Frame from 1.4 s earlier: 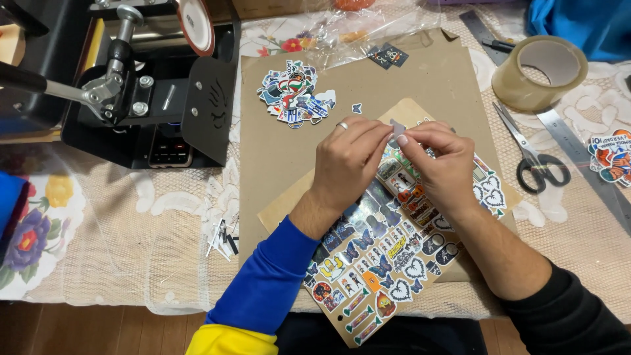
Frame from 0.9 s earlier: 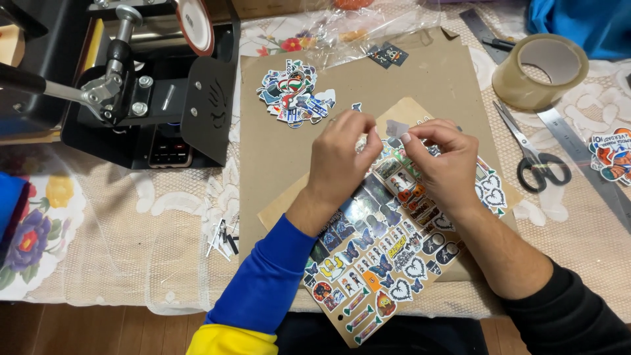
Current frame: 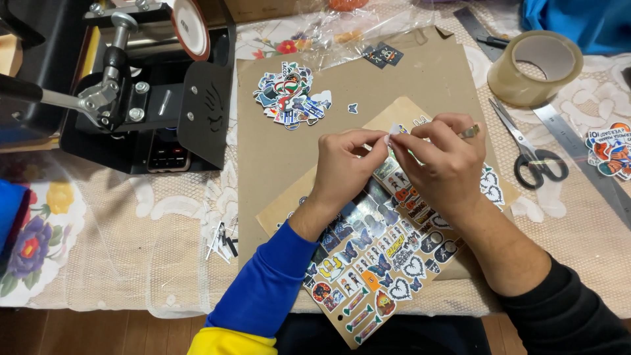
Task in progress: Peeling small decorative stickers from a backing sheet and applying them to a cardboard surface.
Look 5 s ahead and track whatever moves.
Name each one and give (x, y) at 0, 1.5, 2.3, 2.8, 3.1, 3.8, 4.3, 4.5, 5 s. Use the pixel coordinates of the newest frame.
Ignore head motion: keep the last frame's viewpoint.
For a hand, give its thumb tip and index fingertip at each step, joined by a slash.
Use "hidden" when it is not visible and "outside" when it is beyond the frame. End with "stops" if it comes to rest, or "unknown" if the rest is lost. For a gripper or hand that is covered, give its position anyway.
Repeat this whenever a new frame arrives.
small squarish logo sticker: (393, 133) (384, 134) (388, 134) (366, 122) (355, 115) (324, 98) stops
left hand: (389, 138)/(391, 131) (385, 141)/(388, 141) (383, 139)/(383, 136) (334, 117)/(337, 117) (320, 110)/(325, 118) (299, 181)/(291, 186) (270, 208)/(259, 190) (278, 229)/(269, 213) (285, 293)/(304, 296)
right hand: (397, 134)/(397, 140) (395, 135)/(393, 139) (399, 130)/(398, 135) (427, 110)/(417, 111) (461, 124)/(471, 122) (519, 340)/(541, 330) (338, 239)/(325, 190) (351, 215)/(348, 169) (393, 342)/(378, 317)

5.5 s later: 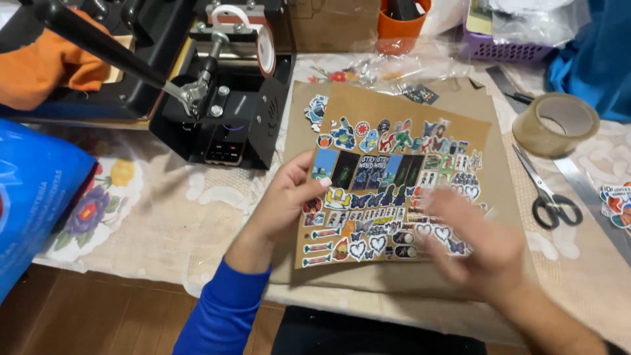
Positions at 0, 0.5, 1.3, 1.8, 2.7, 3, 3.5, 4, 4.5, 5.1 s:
brown backing sheet of stickers: (392, 182) (401, 207) (396, 207) (400, 209) stops
blue cartoon character sticker: (343, 136) (343, 136) (329, 149) (340, 145) (340, 158) (343, 159) (345, 164) (343, 168) (341, 161) (344, 160)
left hand: (334, 184)/(342, 159) (333, 179)/(340, 151) (335, 165)/(341, 157) (344, 170)/(349, 178) (338, 170)/(344, 165) (343, 174)/(349, 165) (343, 174)/(350, 169) (337, 170)/(344, 174) (331, 164)/(337, 167) (333, 163)/(340, 164)
right hand: (423, 234)/(426, 206) (376, 129)/(373, 106) (343, 167)/(340, 156) (352, 164)/(351, 165) (348, 169)/(347, 163) (350, 167)/(348, 162) (346, 176)/(349, 174) (345, 177)/(350, 177) (352, 168)/(355, 169) (373, 144)/(368, 141)

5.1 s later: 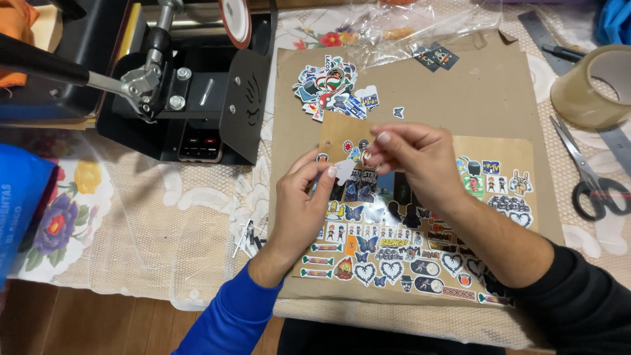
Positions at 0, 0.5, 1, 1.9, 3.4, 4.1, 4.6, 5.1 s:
blue cartoon character sticker: (343, 172) (345, 168) (354, 142) (370, 97) stops
small round orange and blue sticker: (321, 158) (321, 158) (321, 158) (331, 166) (333, 181) (339, 179) stops
left hand: (329, 168)/(338, 166) (329, 171)/(336, 165) (317, 174)/(306, 143) (333, 178)/(338, 161) (334, 181)/(340, 180) (333, 179)/(339, 178) (333, 181)/(340, 180) (339, 185)/(343, 184)
right hand: (379, 136)/(372, 132) (345, 158)/(338, 158) (389, 87)/(387, 89) (341, 166)/(338, 163) (347, 178)/(344, 175) (360, 173)/(355, 172) (353, 178)/(349, 178) (349, 185)/(350, 179)

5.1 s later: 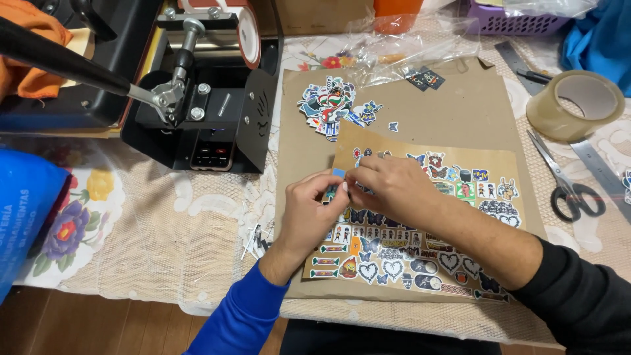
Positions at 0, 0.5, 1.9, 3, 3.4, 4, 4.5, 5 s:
left hand: (344, 187)/(347, 186) (334, 179)/(339, 177) (339, 176)/(346, 172) (343, 182)/(346, 176) (341, 182)/(343, 178) (340, 177)/(345, 170) (343, 182)/(348, 179) (345, 184)/(350, 181)
right hand: (352, 188)/(353, 183) (357, 181)/(355, 180) (352, 177)/(351, 169) (354, 182)/(353, 179) (350, 181)/(350, 181) (351, 182)/(350, 179) (352, 183)/(352, 182) (355, 180)/(355, 181)

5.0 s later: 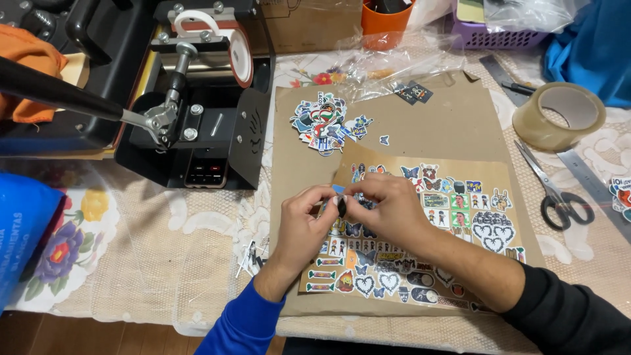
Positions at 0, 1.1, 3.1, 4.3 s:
small round orange and blue sticker: (339, 197) (384, 130) stops
small round red sticker: (354, 167) (354, 167) (354, 167) (349, 179)
left hand: (335, 199)/(341, 197) (325, 195)/(336, 184) (332, 209)/(332, 179) (348, 206)/(352, 197)
right hand: (345, 195)/(345, 197) (364, 160)/(359, 149) (623, 327)/(609, 320) (355, 183)/(353, 178)

